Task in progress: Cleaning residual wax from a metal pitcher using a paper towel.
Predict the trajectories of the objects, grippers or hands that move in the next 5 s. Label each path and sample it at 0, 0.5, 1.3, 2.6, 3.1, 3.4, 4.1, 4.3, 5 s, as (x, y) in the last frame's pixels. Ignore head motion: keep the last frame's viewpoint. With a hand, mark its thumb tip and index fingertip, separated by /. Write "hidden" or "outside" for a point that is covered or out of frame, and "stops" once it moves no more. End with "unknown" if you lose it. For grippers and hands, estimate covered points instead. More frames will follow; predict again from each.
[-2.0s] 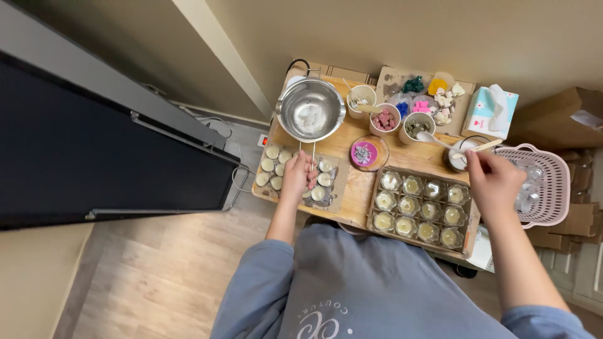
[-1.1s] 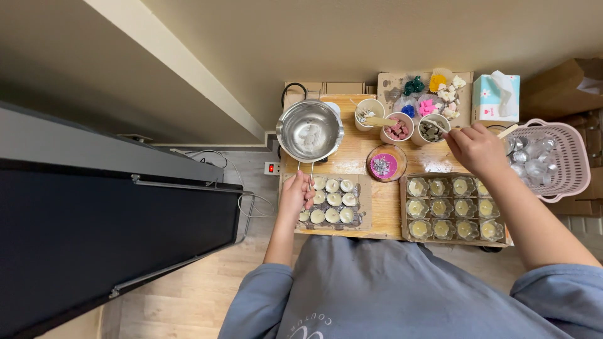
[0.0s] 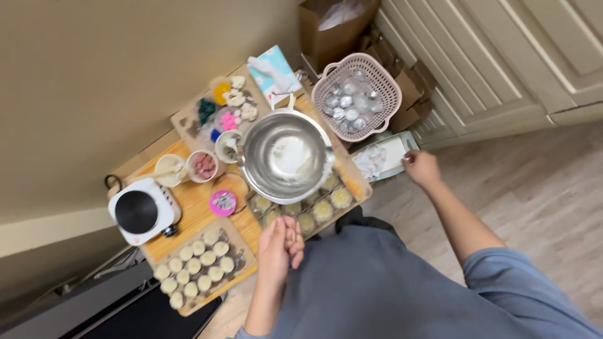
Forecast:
stainless steel pitcher: (286, 157) (317, 143) (322, 141) (326, 152) (329, 168) (329, 170) (320, 169) (321, 170) (315, 163)
small crumpled paper towel: hidden hidden (419, 149) (369, 144) (367, 163) (365, 175) (356, 178) (359, 180) (383, 155)
left hand: (277, 217)/(296, 231) (303, 203)/(319, 219) (305, 203)/(321, 220) (308, 220)/(329, 239) (306, 228)/(325, 250) (307, 229)/(327, 250) (307, 224)/(327, 244) (308, 225)/(329, 245) (306, 231)/(330, 248)
right hand: (404, 159)/(406, 155) (382, 171)/(380, 168) (417, 153)/(419, 147) (404, 164)/(369, 139) (411, 176)/(372, 162) (406, 192)/(371, 179) (380, 187)/(366, 181) (378, 189)/(369, 183) (391, 151)/(390, 134)

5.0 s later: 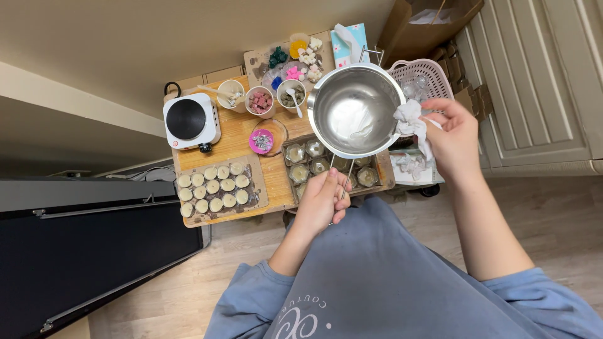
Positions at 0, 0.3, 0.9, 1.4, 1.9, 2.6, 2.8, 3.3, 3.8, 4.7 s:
stainless steel pitcher: (356, 111) (357, 109) (347, 114) (336, 115) (325, 115) (309, 130) (309, 132) (314, 135) (315, 140) (326, 141)
small crumpled paper towel: (412, 122) (408, 120) (388, 124) (375, 133) (386, 117) (344, 149) (330, 171) (381, 124) (361, 143) (342, 126)
left hand: (332, 167)/(347, 188) (334, 166)/(347, 188) (327, 166)/(340, 186) (324, 167)/(338, 185) (316, 174)/(341, 177) (315, 189)/(329, 201) (315, 190)/(328, 200) (317, 198)/(331, 206) (320, 200)/(334, 209) (317, 200)/(334, 214)
right hand: (419, 119)/(422, 106) (419, 115)/(421, 113) (409, 135)/(391, 118) (380, 131)/(376, 122) (394, 116)/(391, 113) (350, 155)/(341, 147) (334, 170)/(327, 161) (385, 117)/(381, 117) (357, 139)/(358, 143) (359, 134)/(343, 123)

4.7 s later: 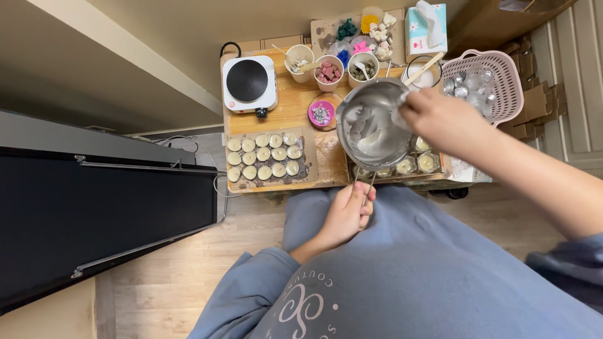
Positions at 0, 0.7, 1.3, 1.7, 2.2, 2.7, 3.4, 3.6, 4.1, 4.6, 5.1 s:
stainless steel pitcher: (377, 124) (395, 125) (394, 115) (396, 121) (401, 118) (395, 117) (401, 116) (402, 117) (405, 120) (397, 121) (393, 120)
small crumpled paper towel: (400, 110) (386, 157) (477, 105) (406, 102) (390, 148) (381, 151) (394, 145) (390, 143) (397, 151) (379, 156) (384, 153)
left hand: (357, 183)/(371, 200) (367, 183)/(378, 202) (367, 180)/(385, 178) (372, 182)/(388, 184) (371, 184)/(385, 187) (371, 183)/(385, 185) (374, 183)/(388, 182) (374, 182)/(387, 182) (372, 184)/(388, 187) (373, 185)/(388, 188) (368, 183)/(384, 192)
right hand: (418, 120)/(403, 106) (398, 156)/(401, 155) (488, 89)/(482, 88) (426, 120)/(421, 107) (399, 151)/(405, 147) (385, 146)/(377, 153) (398, 140)/(396, 133) (403, 139)/(405, 137) (416, 156)/(414, 157) (383, 153)/(382, 152) (397, 160)/(394, 157)

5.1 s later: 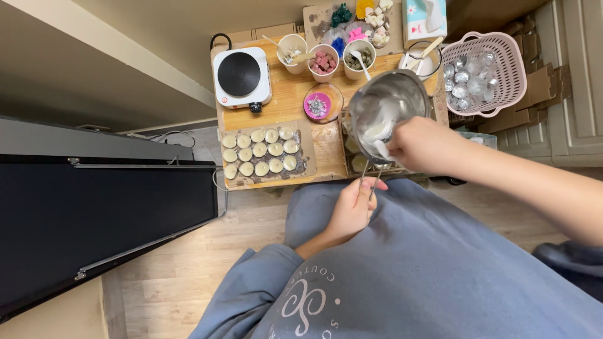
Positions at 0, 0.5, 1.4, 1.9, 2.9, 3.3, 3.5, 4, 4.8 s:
stainless steel pitcher: (390, 115) (375, 118) (361, 128) (362, 125) (396, 126) (388, 116) (374, 114) (340, 105) (341, 106)
small crumpled paper towel: (383, 149) (371, 161) (366, 174) (369, 151) (456, 158) stops
large white paper towel sheet: (432, 13) (432, 13) (432, 13) (432, 13) (432, 13) (432, 13) (432, 13) outside outside
left hand: (367, 180)/(383, 189) (369, 172)/(377, 191) (371, 183)/(375, 194) (373, 178)/(378, 191) (395, 176)/(389, 193) (393, 166)/(390, 184) (383, 162)/(381, 180) (351, 147)/(351, 163) (351, 147)/(349, 162)
right hand: (395, 156)/(393, 154) (378, 159)/(370, 155) (370, 170)/(363, 165) (372, 149)/(362, 153) (471, 172)/(470, 171) (472, 142)/(477, 132) (468, 77)/(473, 69) (407, 31)/(421, 25) outside

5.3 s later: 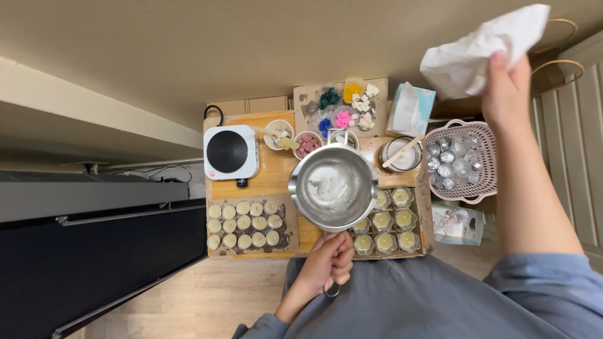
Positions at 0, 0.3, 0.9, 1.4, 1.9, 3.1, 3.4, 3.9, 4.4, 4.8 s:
stainless steel pitcher: (334, 187) (355, 185) (371, 197) (367, 214) (365, 220) (360, 207) (361, 206) (357, 206) (379, 210) (386, 208)
large white paper towel sheet: (482, 53) (394, 158) (395, 227) (388, 276) (377, 286) (378, 279) (386, 286) (406, 315) (444, 290) (405, 332)
left hand: (341, 233)/(338, 249) (360, 230)/(357, 247) (379, 259)/(375, 262) (381, 262)/(383, 279) (380, 271)/(383, 287) (377, 254)/(382, 256) (377, 254)/(384, 253) (382, 251)/(389, 265) (395, 261)/(400, 274) (396, 263)/(398, 277)
right hand: (497, 50)/(487, 42) (422, 181)/(382, 160) (371, 258)/(383, 218) (371, 254)/(383, 270) (359, 284)/(382, 280) (375, 217)/(364, 239) (385, 202)/(368, 214) (432, 205)/(405, 189) (446, 211)/(451, 197) (438, 267)/(413, 235)

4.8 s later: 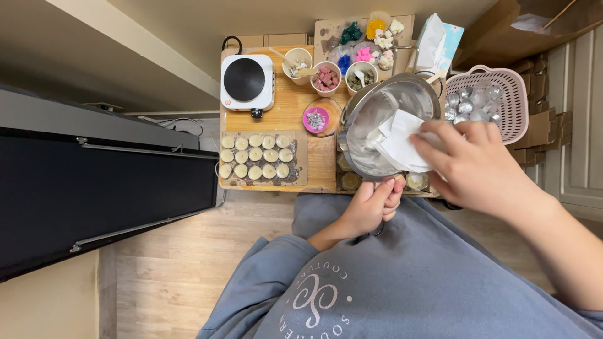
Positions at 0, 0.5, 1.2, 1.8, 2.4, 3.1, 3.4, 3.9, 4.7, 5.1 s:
stainless steel pitcher: (390, 126) (382, 129) (375, 125) (379, 124) (378, 127) (379, 130) (376, 125) (382, 131) (396, 122) (412, 123)
large white paper towel sheet: (403, 141) (377, 159) (384, 159) (385, 139) (384, 119) (384, 163) (389, 162) (400, 151) (470, 115) (398, 156)
left hand: (395, 181)/(396, 193) (390, 190)/(395, 192) (387, 178)/(388, 193) (389, 177)/(394, 188) (390, 178)/(395, 188) (388, 183)/(396, 189) (387, 182)/(390, 181) (387, 183)/(393, 184) (396, 179)/(394, 190) (401, 185)/(399, 199)
right hand: (436, 173)/(415, 140) (397, 192)/(386, 165) (412, 161)/(389, 153) (410, 160)/(397, 134) (415, 127)/(394, 112) (398, 179)/(378, 162) (392, 171)/(383, 169) (394, 156)/(384, 150) (477, 108)/(481, 86) (418, 160)/(398, 150)

